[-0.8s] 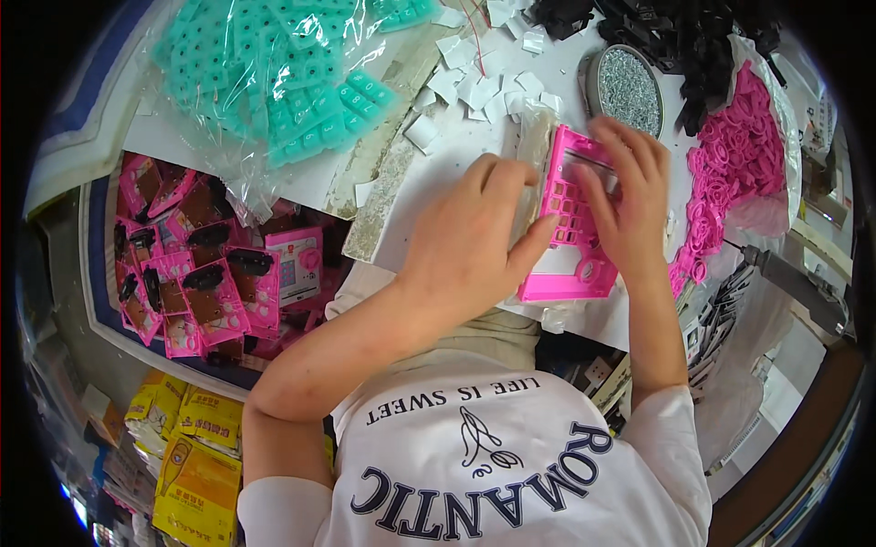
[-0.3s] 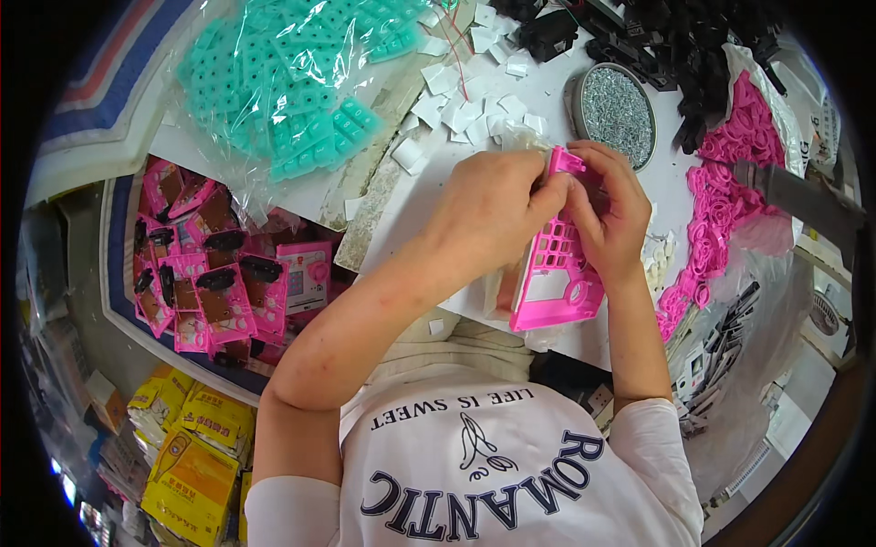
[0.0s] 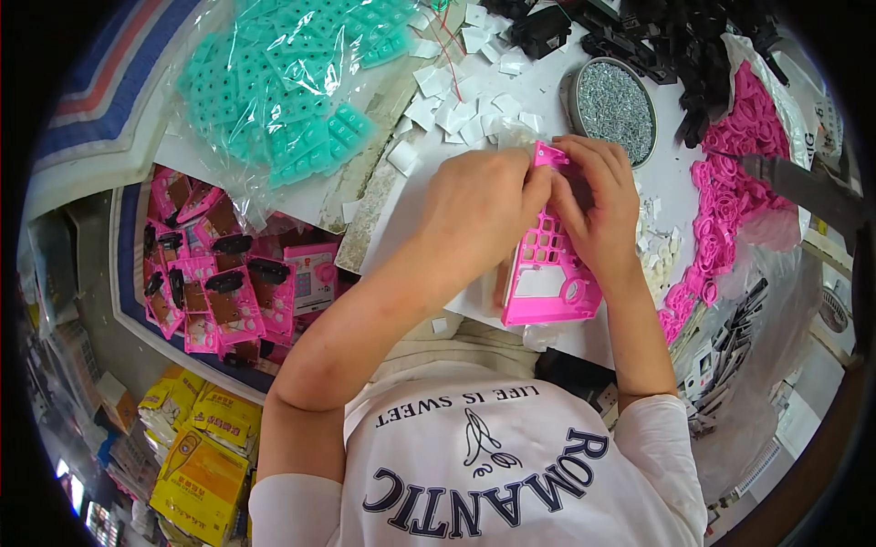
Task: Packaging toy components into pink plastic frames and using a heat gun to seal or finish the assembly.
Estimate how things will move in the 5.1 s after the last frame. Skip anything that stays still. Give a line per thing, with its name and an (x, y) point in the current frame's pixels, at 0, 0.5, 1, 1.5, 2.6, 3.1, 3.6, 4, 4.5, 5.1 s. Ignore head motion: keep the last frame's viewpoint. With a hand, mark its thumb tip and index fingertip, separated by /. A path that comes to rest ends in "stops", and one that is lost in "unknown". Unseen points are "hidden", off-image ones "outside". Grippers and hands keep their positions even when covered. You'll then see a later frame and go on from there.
small white plastic disc: hidden hidden hidden (653, 262) (579, 256) stops
gray electric screwdriver: (805, 189) (805, 189) (805, 189) (805, 189) (805, 189) (805, 189) (792, 279) (759, 366) (759, 383) (710, 315)
left hand: (549, 180)/(519, 181) (534, 276)/(566, 231) (523, 265)/(567, 219) (575, 276)/(604, 242) (535, 263)/(560, 229) (613, 176)/(610, 156) (602, 111)/(589, 102) (580, 292)/(590, 286) (577, 300)/(587, 288) (560, 272)/(568, 251)
right hand: (551, 176)/(561, 146) (644, 212)/(661, 184) (664, 269)/(665, 260) (643, 265)/(649, 249) (582, 247)/(593, 244) (655, 246)/(690, 245) unknown

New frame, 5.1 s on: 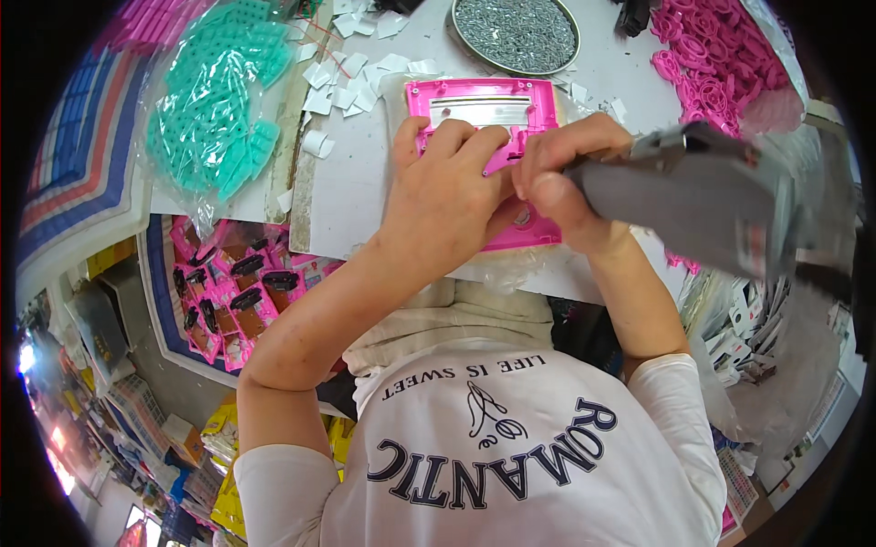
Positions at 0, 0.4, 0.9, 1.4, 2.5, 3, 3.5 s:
gray electric screwdriver: (684, 191) (733, 184) (723, 182) (721, 180) (723, 158) stops
assembled pink and white toy panel: (317, 288) (317, 288) (332, 276) (289, 282) (277, 291) (303, 270) (303, 270)
left hand: (509, 206)/(509, 180) (362, 289)/(345, 278) (319, 260)/(308, 243) (277, 318)/(277, 308) (281, 339)/(283, 320) (269, 333)/(265, 355) (265, 343)/(270, 330)
right hand: (519, 183)/(534, 141) (790, 199)/(768, 177) (768, 184)/(761, 183) (764, 183)/(756, 184) unknown

